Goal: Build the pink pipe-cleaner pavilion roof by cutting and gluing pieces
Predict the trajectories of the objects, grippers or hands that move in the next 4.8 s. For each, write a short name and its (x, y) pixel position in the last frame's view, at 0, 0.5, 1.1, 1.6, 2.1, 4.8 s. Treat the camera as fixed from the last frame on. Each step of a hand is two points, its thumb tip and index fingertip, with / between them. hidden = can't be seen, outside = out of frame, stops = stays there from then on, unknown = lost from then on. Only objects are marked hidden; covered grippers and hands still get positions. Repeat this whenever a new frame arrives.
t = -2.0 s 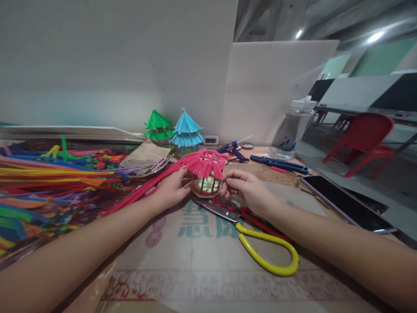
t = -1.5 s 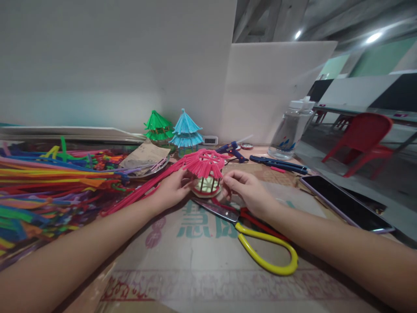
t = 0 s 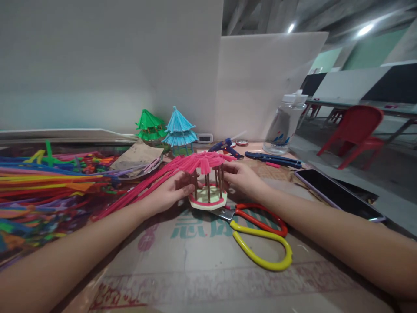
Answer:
pink-roofed miniature pavilion: (207, 179) (205, 178) (204, 176) (202, 174) (200, 170) (199, 169)
left hand: (196, 187)/(198, 182) (197, 184)/(200, 181) (197, 182)/(200, 177) (195, 180)/(195, 176) (195, 180)/(191, 179) (192, 181)/(191, 175)
right hand: (217, 176)/(214, 174) (218, 170)/(220, 172) (222, 163)/(225, 164) (227, 159)/(228, 165) (217, 174)/(218, 175) (238, 161)/(237, 166)

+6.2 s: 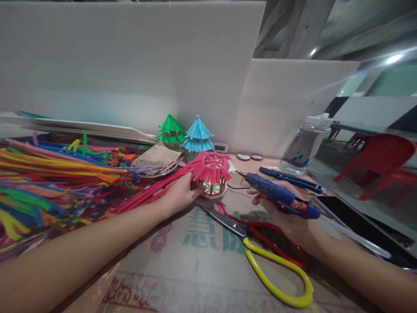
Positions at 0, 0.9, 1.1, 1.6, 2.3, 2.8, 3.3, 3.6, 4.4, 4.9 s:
blue hot glue gun: (277, 193) (260, 205) (260, 205) (259, 205) (260, 206) stops
left hand: (206, 185)/(201, 179) (207, 186)/(210, 178) (206, 188)/(207, 179) (206, 187)/(206, 179) (207, 188)/(207, 182) (204, 189)/(210, 183) unknown
right hand: (261, 198)/(260, 193) (250, 213)/(257, 213) (250, 212)/(257, 212) (252, 212)/(257, 212) (251, 213)/(258, 213) (255, 213)/(259, 214) (255, 213)/(259, 213) (253, 214)/(256, 211) (253, 215)/(252, 207) (253, 214)/(252, 199)

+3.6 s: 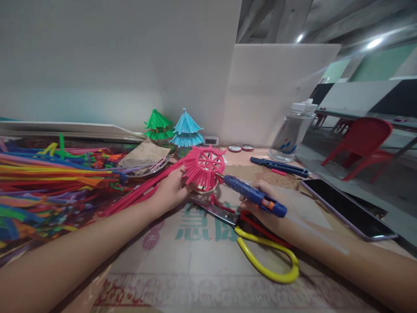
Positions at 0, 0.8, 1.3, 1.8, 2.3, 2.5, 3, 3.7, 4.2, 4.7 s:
pink-roofed miniature pavilion: (203, 169) (204, 170) (204, 170) (204, 170) (204, 170) (204, 170) (205, 170) (198, 164) stops
blue hot glue gun: (251, 195) (252, 196) (252, 196) (251, 197) (252, 197) (252, 197) (260, 196) (238, 146) (230, 150) (230, 150)
left hand: (196, 183)/(197, 176) (197, 183)/(196, 175) (197, 183)/(197, 175) (197, 183)/(196, 176) (198, 183)/(195, 177) (198, 184)/(195, 179) (198, 184)/(198, 179) (199, 175)/(197, 171) (197, 175)/(195, 168) (196, 172)/(194, 170)
right hand: (243, 203)/(246, 200) (243, 204)/(242, 197) (243, 203)/(242, 189) (243, 204)/(241, 192) (244, 205)/(240, 193) (244, 204)/(241, 192) (244, 204)/(245, 188) (235, 153)/(236, 154) (239, 161)/(243, 160) (223, 199)/(212, 204)

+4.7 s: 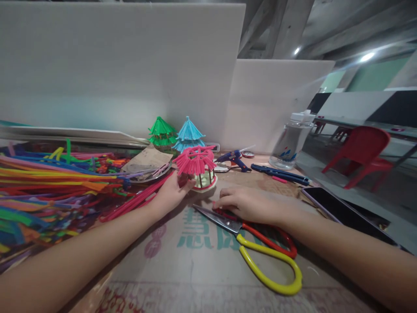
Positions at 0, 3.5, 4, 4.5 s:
pink-roofed miniature pavilion: (198, 169) (209, 178) stops
short pink pipe-cleaner piece: (216, 206) (218, 186) stops
right hand: (225, 206)/(214, 211) (223, 197)/(218, 182) (225, 193)/(219, 183) (223, 194)/(218, 185)

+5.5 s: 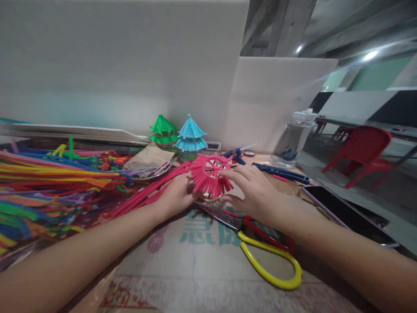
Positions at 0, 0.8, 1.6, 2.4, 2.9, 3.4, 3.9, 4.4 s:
right hand: (223, 194)/(220, 177) (222, 194)/(219, 180) (221, 197)/(219, 178) (226, 191)/(218, 179) (226, 190)/(220, 181) (228, 192)/(231, 196) (221, 199)/(222, 205) (221, 200)/(223, 206)

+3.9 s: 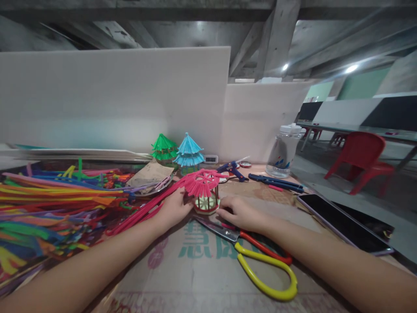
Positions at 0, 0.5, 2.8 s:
right hand: (218, 211)/(219, 217) (218, 212)/(220, 218) (223, 201)/(222, 204)

